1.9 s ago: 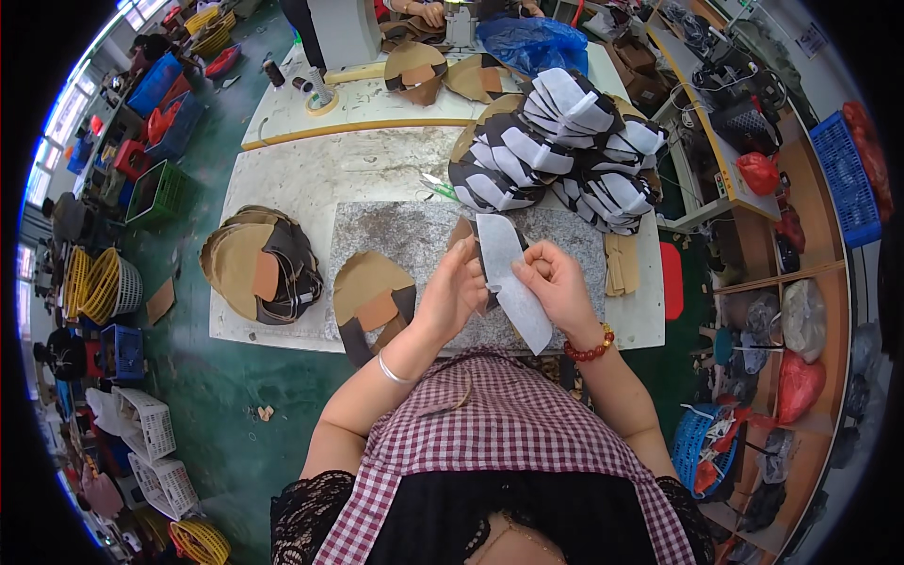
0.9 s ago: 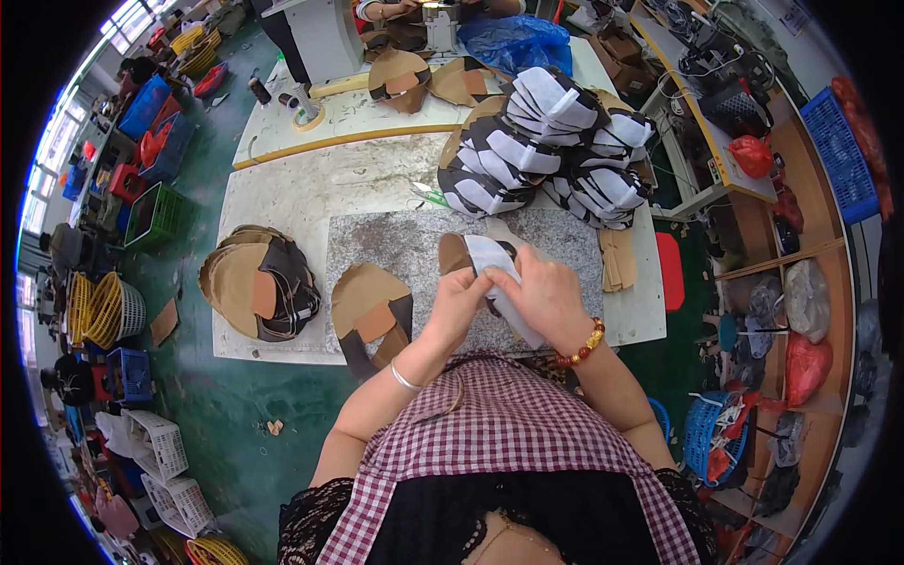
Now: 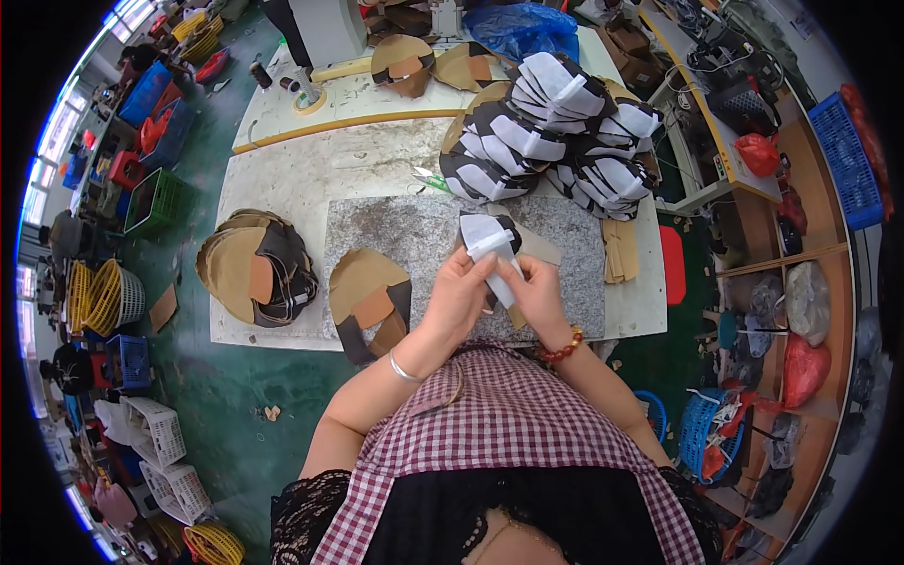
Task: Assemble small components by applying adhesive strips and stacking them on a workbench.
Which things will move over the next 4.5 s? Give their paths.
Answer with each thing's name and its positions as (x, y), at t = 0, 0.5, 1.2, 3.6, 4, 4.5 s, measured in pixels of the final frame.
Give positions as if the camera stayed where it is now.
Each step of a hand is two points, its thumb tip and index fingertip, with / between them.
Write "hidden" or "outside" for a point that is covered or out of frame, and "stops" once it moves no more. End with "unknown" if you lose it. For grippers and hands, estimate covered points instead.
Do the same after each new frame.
tan and black shoe upper: (492, 247) (472, 268) (481, 268) (403, 138) stops
tan and black shoe upper strip lining, white: (489, 250) (482, 257) (472, 244) (398, 167) stops
white adhesive strip: hidden hidden hidden (494, 303) (495, 304) (473, 281)
left hand: (483, 246)/(495, 238) (483, 282)/(476, 276) (482, 268)/(488, 264) (486, 291)/(488, 282) (483, 297)/(486, 282) (459, 275)/(469, 275)
right hand: (499, 266)/(503, 283) (502, 232)/(488, 230) (483, 218)/(488, 233) (502, 286)/(490, 287) (499, 292)/(488, 291) (490, 287)/(490, 291)

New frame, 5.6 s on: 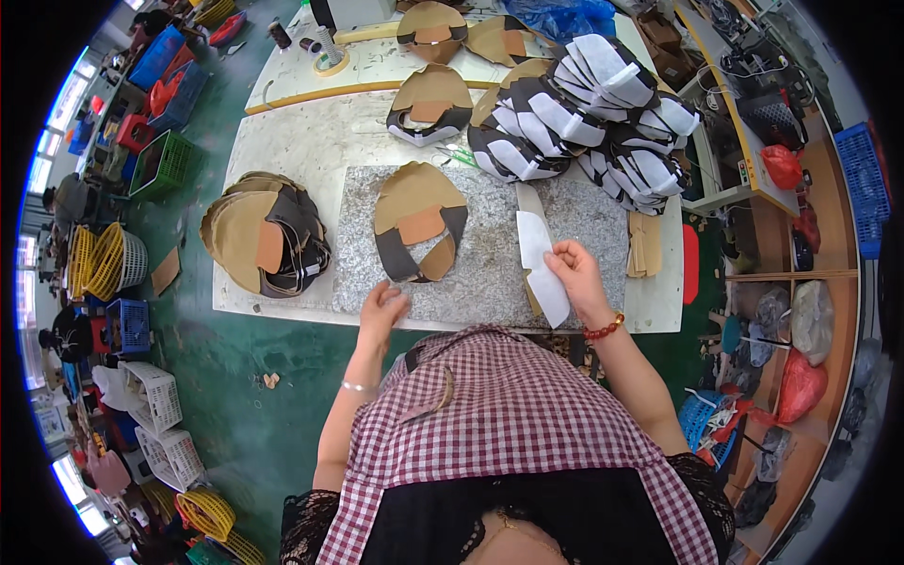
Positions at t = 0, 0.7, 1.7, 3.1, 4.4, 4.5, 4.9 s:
tan and black shoe upper: (420, 219) (462, 240) (458, 232) (483, 270) (430, 88) (428, 101) (428, 101)
tan and black shoe upper: (263, 237) (263, 237) (263, 237) (263, 237) (263, 237) (263, 237) (237, 227)
white adhesive strip: (541, 268) (497, 257) (497, 264) (486, 242) (404, 109) (418, 109) (418, 109)
left hand: (406, 294)/(403, 287) (446, 219)/(477, 210) (485, 249)/(495, 258) (487, 287)/(480, 275) (331, 276)/(317, 271) (320, 276)/(308, 274) (210, 220)/(205, 214)
right hand: (549, 257)/(550, 256) (506, 240)/(511, 240) (503, 250)/(516, 253) (514, 218)/(501, 220) (416, 108)/(418, 94) (437, 144)/(436, 126) (568, 257)/(574, 247)

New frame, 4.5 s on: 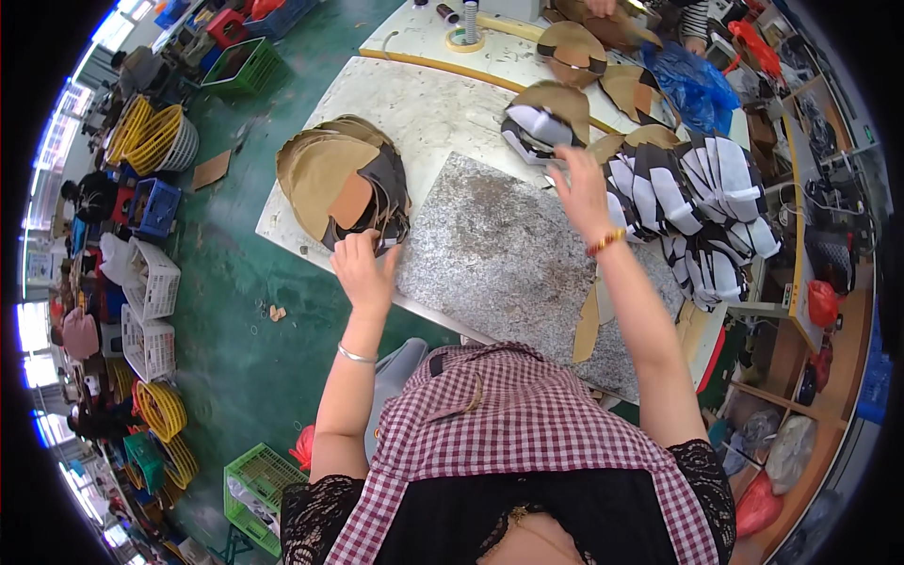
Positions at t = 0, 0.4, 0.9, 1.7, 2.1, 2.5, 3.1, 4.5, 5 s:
tan and black shoe upper: (343, 184) (327, 168) (545, 239) (552, 261) (552, 261) (552, 261) (552, 261) (525, 248) (563, 267)
white adhesive strip: (605, 297) (605, 297) (630, 287) (659, 334) (694, 364) (697, 366) (677, 351) (651, 347) (687, 353)
left hand: (393, 250)/(382, 243) (304, 150)/(300, 141) (518, 287)/(524, 270) (609, 327)/(638, 314) (609, 329)/(626, 326) (615, 324)/(626, 317) (603, 313)/(607, 309) (480, 287)/(485, 279) (555, 262)/(566, 243)
right hand: (555, 171)/(560, 153) (620, 317)/(628, 310) (597, 313)/(612, 306) (622, 330)/(628, 320) (638, 338)/(627, 334) (636, 335)/(627, 323) (618, 332)/(616, 324) (619, 328)/(618, 325) (628, 308)/(626, 303)

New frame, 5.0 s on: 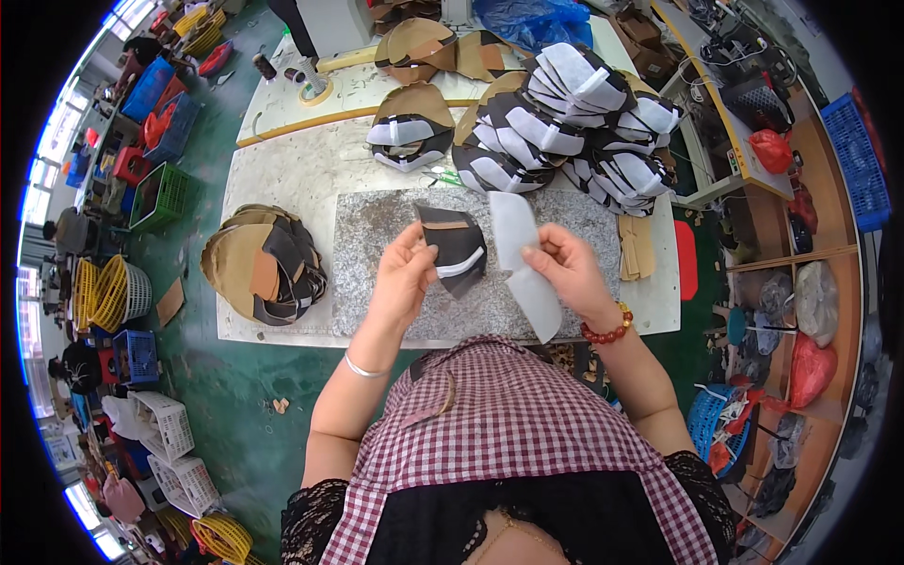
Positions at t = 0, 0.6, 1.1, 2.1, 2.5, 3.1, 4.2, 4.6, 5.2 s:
tan and black shoe upper: (452, 247) (460, 253) (464, 249) (468, 253) (449, 253) (444, 273) (395, 110) (390, 130) (415, 139)
tan and black shoe upper: (260, 266) (260, 266) (260, 266) (260, 266) (260, 266) (260, 266) (260, 266) (260, 266) (255, 179)
white adhesive strip: (523, 266) (494, 277) (487, 281) (487, 254) (462, 253) (449, 257) (387, 139) (392, 158) hidden
white adhesive strip: (536, 292) (536, 292) (536, 292) (536, 292) (536, 292) (536, 292) (536, 292) (536, 292) (529, 273)
left hand: (438, 247)/(442, 225) (460, 262)/(474, 230) (457, 237)/(464, 224) (467, 244)/(481, 241) (470, 255)/(466, 244) (444, 266)/(447, 264) (383, 340)/(377, 328) (328, 317)/(308, 306) (267, 191)/(254, 185)
right hand: (528, 253)/(527, 250) (496, 265)/(499, 264) (491, 269)/(504, 271) (500, 269)/(508, 281) (498, 255)/(483, 271) (457, 235)/(448, 240) (393, 136)/(399, 117) (403, 153)/(400, 134) (532, 298)/(550, 277)

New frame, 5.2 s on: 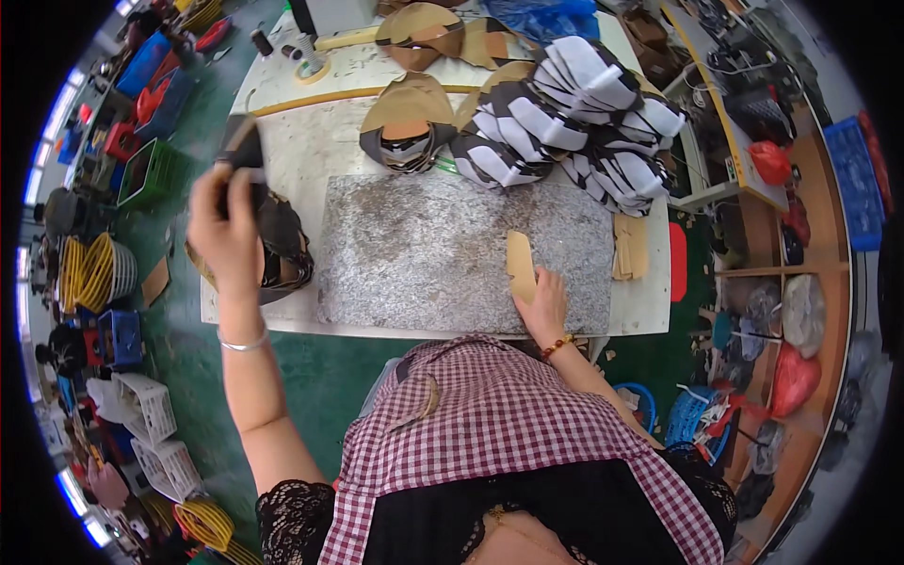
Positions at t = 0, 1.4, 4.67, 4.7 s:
tan and black shoe upper: (240, 162) (421, 238) stops
white adhesive strip: (521, 268) (521, 329) (470, 277) (459, 266)
left hand: (251, 176)/(238, 169) (493, 305)/(506, 288) (444, 249)/(449, 248) (434, 243)/(441, 242)
right hand: (522, 292)/(541, 271) (519, 301)/(507, 297) (518, 257)/(509, 260) (530, 256)/(520, 261)

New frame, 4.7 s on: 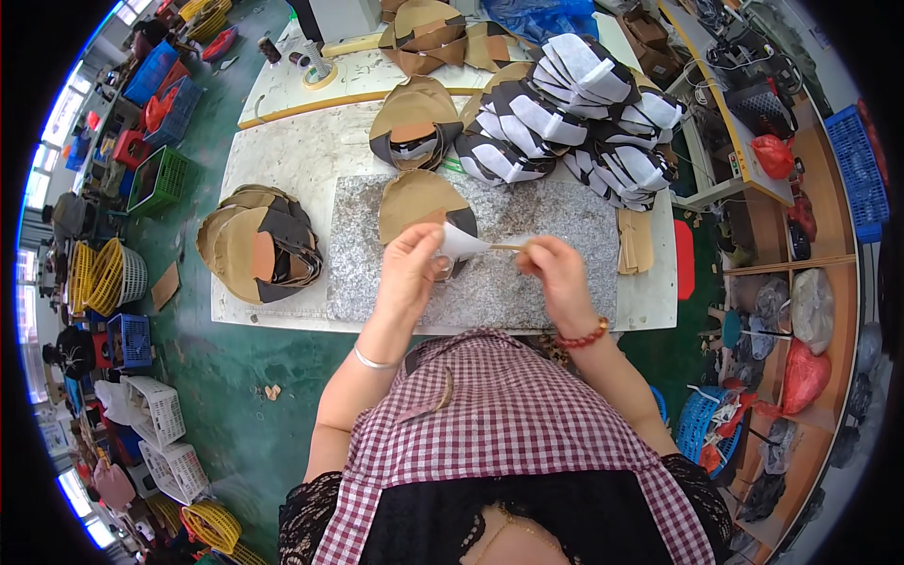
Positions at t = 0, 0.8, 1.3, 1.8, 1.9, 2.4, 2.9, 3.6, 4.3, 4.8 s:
tan and black shoe upper: (424, 215) (424, 215) (424, 215) (428, 233) (435, 242) (453, 244) (452, 243) (454, 240) stops
white adhesive strip: (463, 244) (508, 300) (549, 279) (548, 271) (539, 263) (491, 263) (498, 265) (490, 266) (483, 256) (477, 247)
left hand: (441, 233)/(448, 233) (503, 303)/(506, 232) (400, 277)/(392, 260) (419, 234)/(424, 213) (429, 229)/(435, 206) (429, 215)/(473, 215) (424, 217)/(470, 216) (432, 220)/(474, 217) (488, 266)/(491, 273) (461, 232)/(475, 233)
right hand: (535, 247)/(526, 252) (504, 276)/(497, 266) (556, 273)/(561, 270) (554, 264)/(558, 260) (549, 253)/(552, 247) (496, 252)/(503, 247) (503, 255)/(510, 250) (493, 255)/(502, 251) (487, 253)/(504, 245) (499, 266)/(506, 277)

